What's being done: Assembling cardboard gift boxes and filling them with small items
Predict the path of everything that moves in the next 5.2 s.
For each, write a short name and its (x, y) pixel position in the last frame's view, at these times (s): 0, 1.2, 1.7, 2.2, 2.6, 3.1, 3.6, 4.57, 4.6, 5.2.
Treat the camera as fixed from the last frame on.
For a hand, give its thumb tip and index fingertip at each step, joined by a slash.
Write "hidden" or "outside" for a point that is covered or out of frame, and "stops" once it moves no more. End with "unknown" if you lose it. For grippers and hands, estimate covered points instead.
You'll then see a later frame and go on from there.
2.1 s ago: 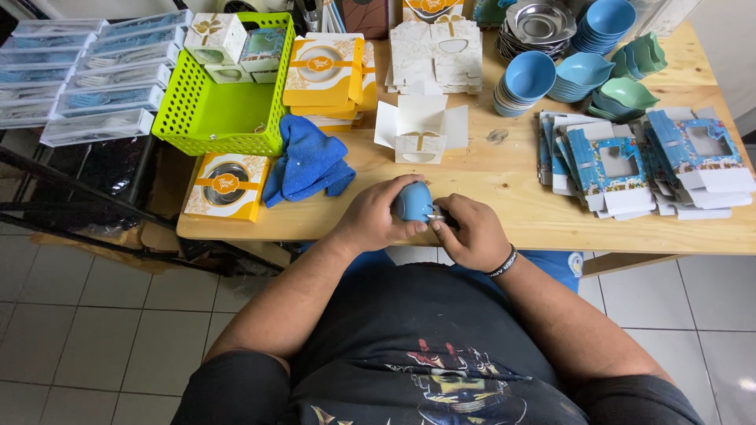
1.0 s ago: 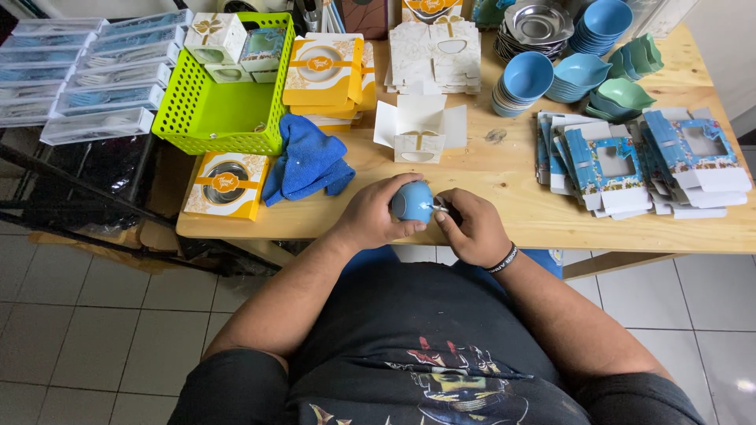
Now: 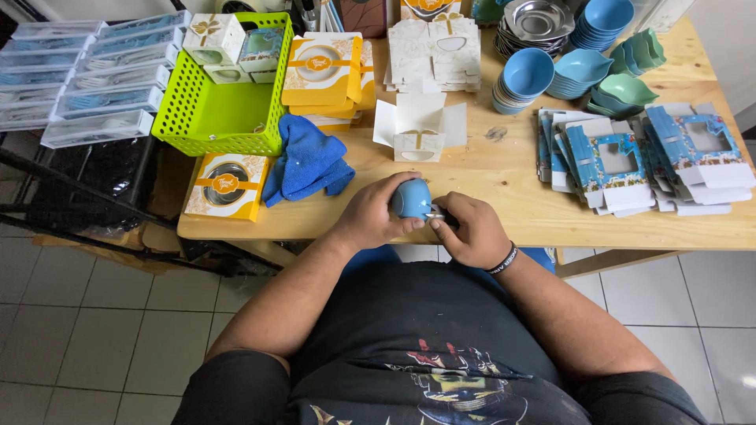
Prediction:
right hand: (434, 220)/(434, 206) (438, 216)/(438, 205) (434, 220)/(436, 207) (436, 219)/(436, 206) (437, 217)/(435, 207) (441, 215)/(437, 211) (436, 219)/(437, 207) (436, 219)/(434, 209) (436, 219)/(435, 210) (430, 227)/(428, 187)

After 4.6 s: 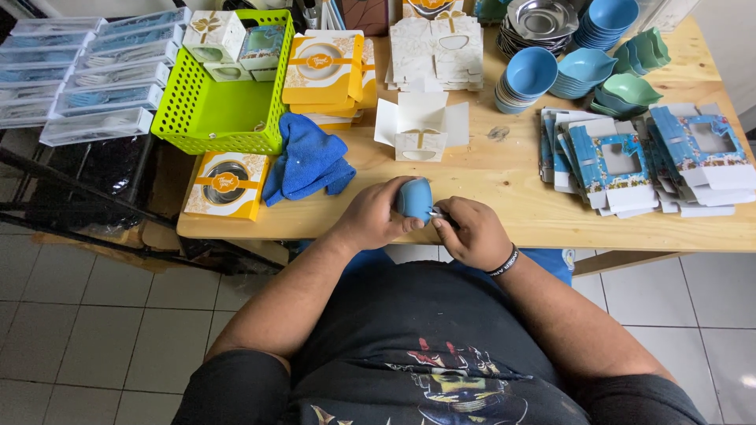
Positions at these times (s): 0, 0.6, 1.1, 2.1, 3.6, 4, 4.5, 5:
small blue bowl: (415, 199) (413, 198) (402, 184) (413, 195) (404, 183) (404, 183) (425, 204) (442, 98)
left hand: (426, 222)/(420, 176) (426, 223)/(419, 177) (416, 208)/(401, 155) (419, 220)/(410, 165) (414, 210)/(397, 152) (415, 212)/(397, 155) (426, 231)/(411, 162) (413, 210)/(408, 169)
right hand: (437, 219)/(435, 210) (431, 227)/(428, 187) (440, 221)/(431, 200) (436, 221)/(423, 197) (435, 210)/(437, 194) (442, 209)/(440, 185) (445, 211)/(445, 211) (462, 103)/(464, 101)

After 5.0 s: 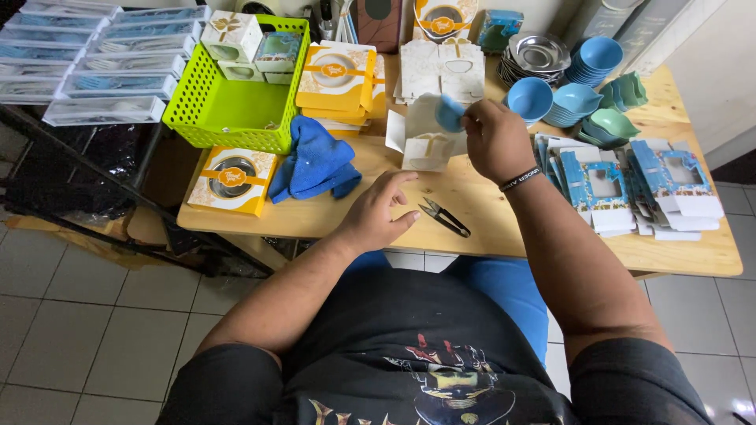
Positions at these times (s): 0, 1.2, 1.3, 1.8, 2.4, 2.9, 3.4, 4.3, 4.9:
small blue bowl: (450, 113) (421, 143) (421, 143) (421, 143) (426, 136) (425, 142) (432, 151) stops
white gift box with gold bow print: (428, 137) (428, 137) (428, 137) (421, 141) (426, 137) (433, 146) (441, 147) (443, 158) (436, 152)
left hand: (416, 215)/(415, 176) (401, 195)/(400, 173) (392, 186)/(384, 158) (398, 112)/(397, 98) (406, 138)/(390, 106) (411, 146)/(400, 120) (432, 163)/(423, 126) (428, 175)/(420, 139) (421, 171)/(417, 126)
right hand: (467, 120)/(469, 118) (443, 161)/(441, 159) (445, 160)/(441, 156) (430, 151)/(428, 148) (441, 150)/(444, 123) (449, 150)/(461, 132) (446, 158)/(454, 136) (457, 163)/(453, 141) (448, 168)/(450, 143)

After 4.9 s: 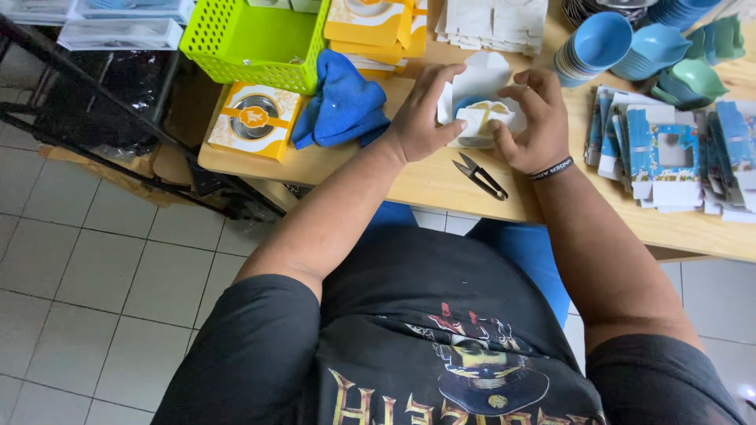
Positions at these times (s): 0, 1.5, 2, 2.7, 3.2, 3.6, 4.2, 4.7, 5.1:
small blue bowl: (471, 104) (474, 109) (473, 107) (486, 118) (483, 118) (477, 117) (480, 92) (482, 72) (485, 53)
white gift box with gold bow print: (481, 103) (483, 107) (485, 108) (485, 113) (476, 112) (473, 108) (472, 112) (469, 112) (483, 62)
left hand: (461, 124)/(464, 69) (481, 132)/(473, 75) (464, 120)/(467, 67) (445, 128)/(472, 74) (474, 126)/(456, 65) (464, 123)/(467, 74) (473, 127)/(454, 89) (452, 114)/(453, 85) (456, 56)/(457, 29)
right hand: (495, 121)/(500, 91) (483, 130)/(489, 82) (508, 121)/(506, 110) (515, 145)/(511, 128) (500, 144)/(502, 105) (509, 153)/(495, 135) (491, 138)/(503, 108) (492, 135)/(502, 126) (517, 77)/(525, 59)

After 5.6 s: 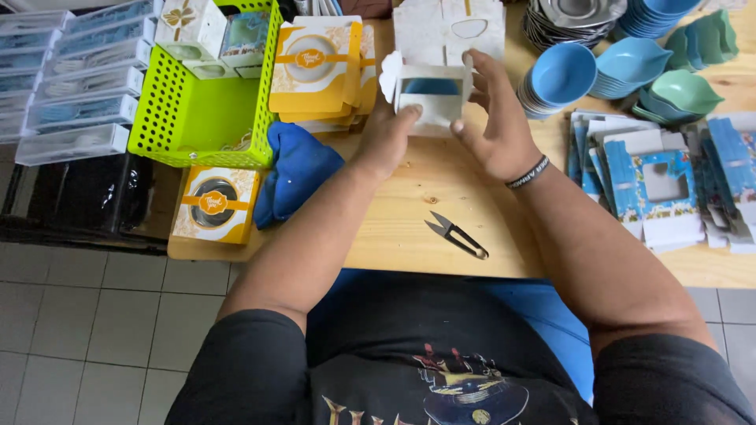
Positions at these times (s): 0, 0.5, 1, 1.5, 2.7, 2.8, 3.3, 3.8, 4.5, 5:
small blue bowl: (430, 86) (439, 92) (440, 93) (436, 95) (430, 97) (430, 99) (435, 93) (441, 94) (443, 107) (451, 112)
white gift box with gold bow print: (429, 92) (442, 100) (445, 102) (442, 101) (434, 103) (434, 105) (439, 100) (446, 99) (446, 112) (456, 116)
left hand: (416, 106)/(404, 65) (434, 116)/(409, 60) (438, 117)/(419, 62) (432, 118)/(411, 65) (421, 109)/(401, 58) (420, 110)/(400, 58) (432, 102)/(407, 51) (416, 102)/(415, 53) (409, 109)/(418, 80) (420, 117)/(434, 92)
right hand: (454, 122)/(470, 55) (451, 126)/(480, 55) (453, 125)/(487, 60) (447, 131)/(481, 63) (445, 142)/(475, 62) (439, 148)/(473, 67) (447, 134)/(474, 60) (449, 127)/(482, 56) (444, 137)/(468, 62) (460, 117)/(466, 68)

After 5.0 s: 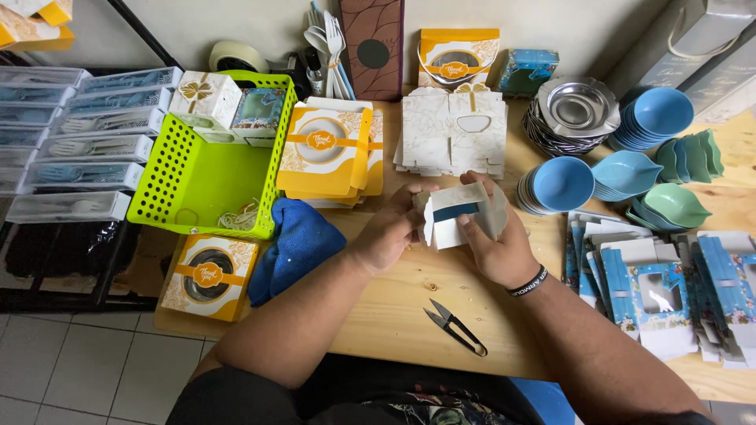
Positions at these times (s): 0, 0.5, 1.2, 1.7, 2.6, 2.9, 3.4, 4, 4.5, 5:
small blue bowl: (455, 211) (444, 245) (445, 206) (445, 203) hidden hidden hidden hidden hidden hidden
white gift box with gold bow print: (459, 216) (452, 237) (443, 205) (441, 208) (442, 203) (429, 213) (433, 215) (443, 208) (446, 206) (447, 213)
left hand: (425, 213)/(438, 189) (443, 223)/(445, 222) (433, 210)/(419, 178) (431, 197)/(420, 193) (426, 211)/(426, 178) (422, 205)/(410, 185) (418, 209)/(411, 202) (428, 231)/(433, 210) (441, 225)/(425, 197) (433, 216)/(427, 193)
right hand: (463, 217)/(471, 173) (458, 227)/(456, 194) (435, 249)/(482, 165) (445, 234)/(456, 184) (475, 210)/(485, 176) (452, 223)/(461, 194) (451, 224)/(460, 196) (457, 220)/(475, 186) (460, 213)/(481, 178) (455, 225)/(480, 170)

